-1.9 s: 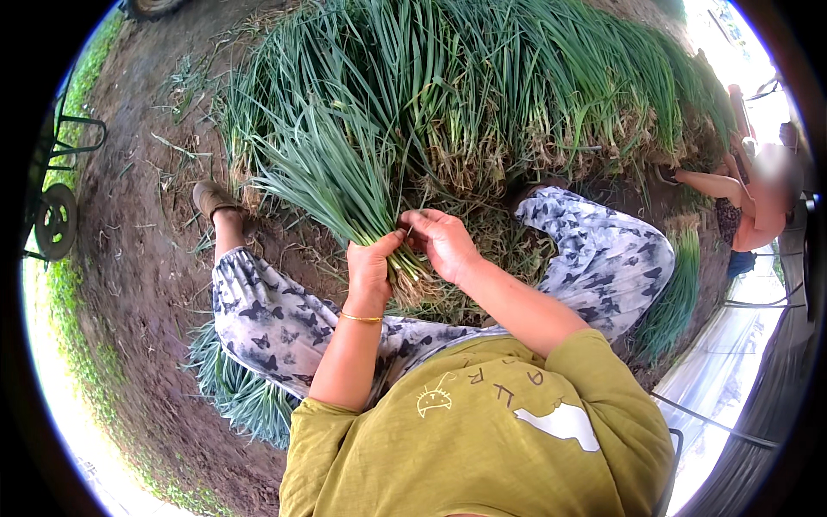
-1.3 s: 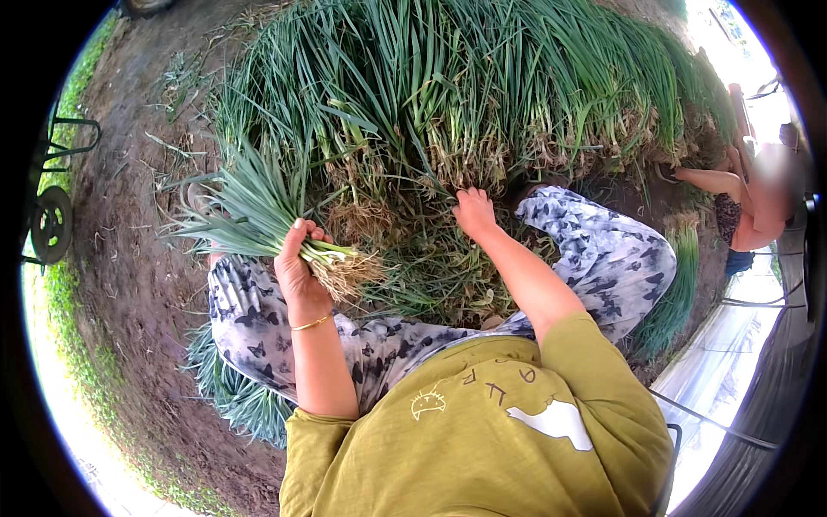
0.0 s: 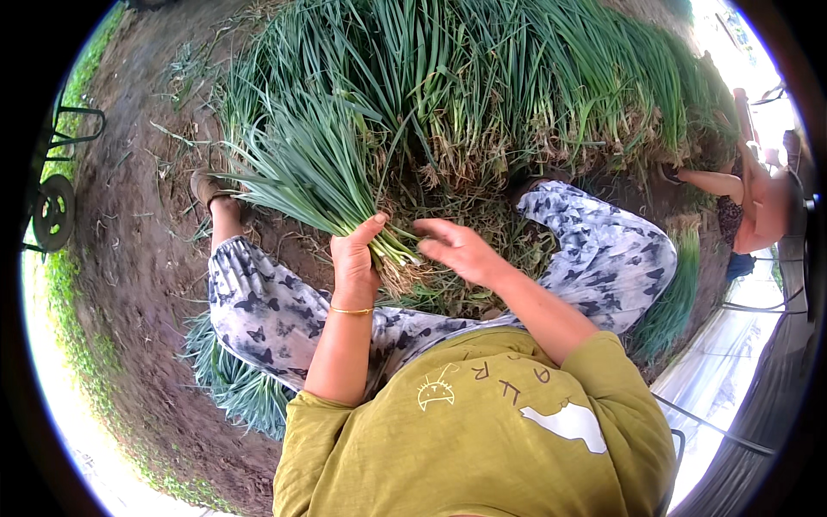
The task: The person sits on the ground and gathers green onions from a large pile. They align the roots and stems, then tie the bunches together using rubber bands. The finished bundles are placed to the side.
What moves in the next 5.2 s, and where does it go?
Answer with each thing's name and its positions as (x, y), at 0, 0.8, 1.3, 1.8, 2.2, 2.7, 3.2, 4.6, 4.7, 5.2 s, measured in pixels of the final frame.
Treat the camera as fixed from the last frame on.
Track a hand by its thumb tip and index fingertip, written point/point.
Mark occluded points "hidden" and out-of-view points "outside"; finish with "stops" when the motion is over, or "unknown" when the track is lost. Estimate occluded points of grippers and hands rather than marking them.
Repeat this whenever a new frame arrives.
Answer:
bunch of green onions: (336, 196) (242, 236) (243, 233) (308, 199) (315, 193) (286, 207) (289, 207) (291, 193) (290, 193) (283, 192)
single leafy green onion: hidden (399, 129) (397, 132) (383, 155) (350, 190) (321, 200) hidden hidden hidden hidden
left hand: (377, 218)/(374, 212) (249, 224)/(253, 224) (255, 226)/(260, 227) (348, 205)/(351, 199) (361, 204)/(356, 200) (319, 203)/(320, 203) (317, 208)/(320, 207) (326, 195)/(328, 197) (327, 195)/(330, 198) (320, 195)/(318, 195)
right hand: (425, 244)/(422, 231) (386, 214)/(375, 175) (411, 180)/(418, 174) (416, 203)/(411, 209) (407, 204)/(401, 207) (461, 208)/(470, 173) (399, 245)/(405, 245) (467, 257)/(472, 253) (488, 256)/(489, 246) (416, 235)/(419, 235)

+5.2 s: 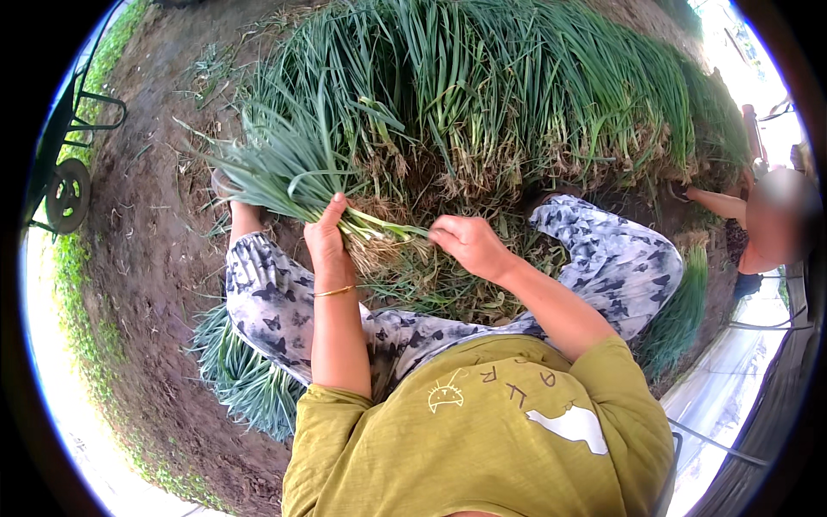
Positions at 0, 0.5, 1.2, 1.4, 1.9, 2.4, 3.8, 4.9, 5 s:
bunch of green onions: (308, 189) (313, 190) (327, 183) (332, 190) (239, 182) (504, 152) (481, 151) (471, 152) (471, 152)
left hand: (343, 194)/(341, 195) (342, 194)/(345, 197) (355, 190)/(361, 192) (367, 200)/(368, 202) (254, 154)/(261, 156) (469, 193)/(466, 159) (435, 163)/(432, 147) (458, 170)/(447, 159) (459, 170)/(448, 159)
right hand: (434, 237)/(436, 237) (479, 255)/(478, 225) (375, 219)/(385, 218) (398, 249)/(401, 242) (488, 198)/(484, 192) (500, 156)/(469, 154) (480, 207)/(457, 178) (484, 223)/(452, 193) (485, 223)/(452, 193)

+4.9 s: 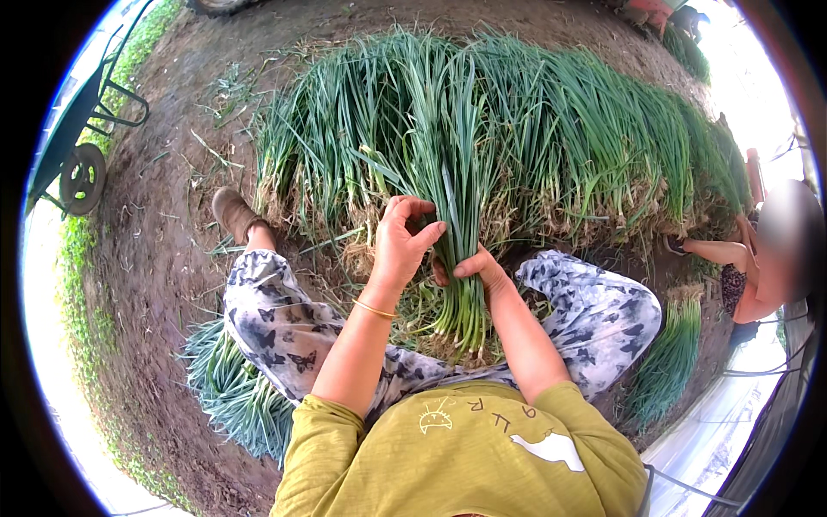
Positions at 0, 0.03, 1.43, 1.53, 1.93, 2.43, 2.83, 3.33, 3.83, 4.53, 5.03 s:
bunch of green onions: (455, 207) (455, 207) (381, 224) (384, 222) (379, 209) (415, 210) (410, 223) (403, 235) (405, 240) (403, 247) (406, 248)
left hand: (439, 224)/(431, 213) (440, 224)/(431, 213) (401, 220)/(395, 216) (403, 220)/(401, 216) (406, 219)/(404, 216) (433, 241)/(433, 235) (425, 246)/(419, 248) (421, 259)/(415, 250) (420, 266)/(417, 260) (417, 272)/(412, 268) (419, 274)/(416, 268)
right hand: (461, 274)/(435, 244) (461, 274)/(436, 243) (411, 276)/(417, 242) (415, 280)/(420, 242) (416, 262)/(429, 245) (443, 228)/(452, 226) (517, 212)/(524, 199) (502, 205)/(502, 210) (469, 221)/(474, 225) (477, 212)/(471, 219) (436, 242)/(445, 247)

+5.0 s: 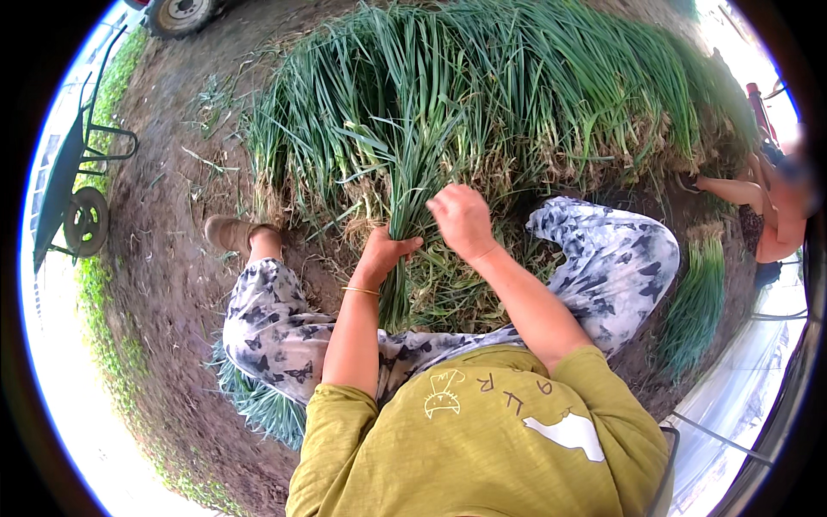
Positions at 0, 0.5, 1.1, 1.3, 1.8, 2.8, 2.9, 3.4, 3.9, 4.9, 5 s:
bunch of green onions: (403, 217) (407, 221) (410, 220) (414, 222) (418, 225) (420, 232) stops
right hand: (431, 206)/(441, 210) (440, 199)/(449, 202) (465, 186)/(462, 175) (447, 190)/(438, 179) (451, 183)/(453, 186) (439, 219)/(448, 220) (457, 195)/(470, 199) (463, 185)/(474, 196) (464, 195)/(470, 194) (461, 198)/(458, 191) (461, 196)/(459, 190)

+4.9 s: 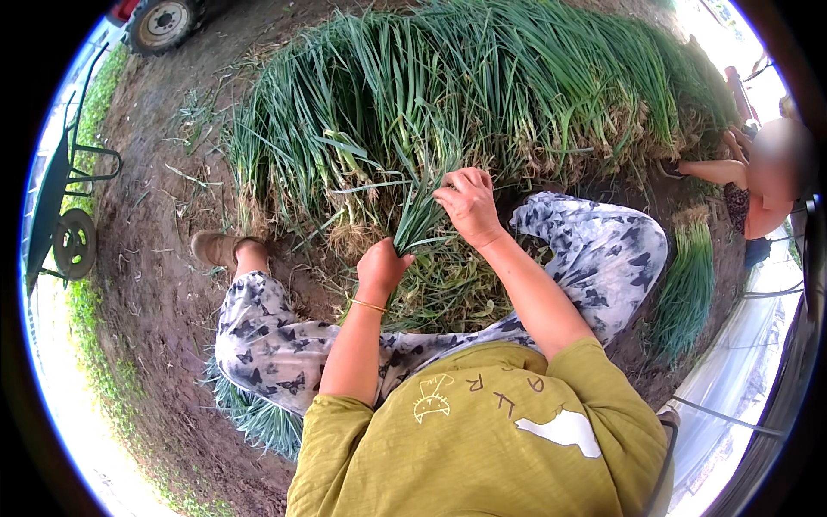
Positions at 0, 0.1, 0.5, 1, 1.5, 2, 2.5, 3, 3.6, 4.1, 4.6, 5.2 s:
bunch of green onions: (408, 235) (407, 236) (406, 237) (401, 236) (414, 233) (419, 236) (377, 211) (442, 225) (375, 204) (381, 215) (402, 170) (393, 185)
left hand: (412, 259)/(394, 253) (412, 258)/(393, 252) (412, 258)/(395, 252) (406, 253)/(389, 246) (404, 255)/(391, 251) (408, 260)/(394, 253) (401, 236)/(393, 231) (449, 276)/(444, 269) (396, 227)/(392, 225) (376, 190)/(382, 195) (406, 196)/(404, 176) (422, 212)/(415, 185)
right hand: (443, 200)/(439, 193) (442, 198)/(441, 192) (423, 217)/(435, 209) (434, 211)/(442, 210) (469, 173)/(473, 178) (437, 207)/(446, 203) (427, 251)/(434, 260) (446, 120)/(438, 106) (546, 117)/(557, 117) (391, 278)/(386, 219) (403, 228)/(404, 208) (424, 274)/(427, 245)

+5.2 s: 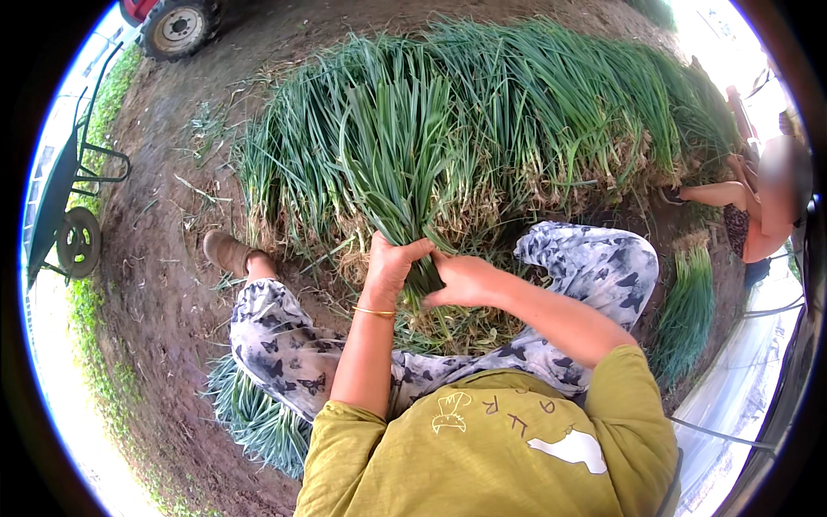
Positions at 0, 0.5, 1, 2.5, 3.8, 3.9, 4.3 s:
bunch of green onions: (406, 217) (412, 217) (417, 226) (391, 218) (397, 224) (381, 221) (381, 217)
left hand: (433, 244)/(426, 218) (435, 251)/(430, 242) (436, 259)/(431, 252) (416, 248)/(421, 240) (421, 249)/(421, 243) (402, 234)/(411, 229) (377, 214)/(402, 205)
right hand: (433, 303)/(435, 275) (439, 193)/(453, 184) (450, 180)/(458, 177) (437, 167)/(439, 151) (490, 111)/(490, 116) (471, 149)/(483, 139) (414, 299)/(413, 229)

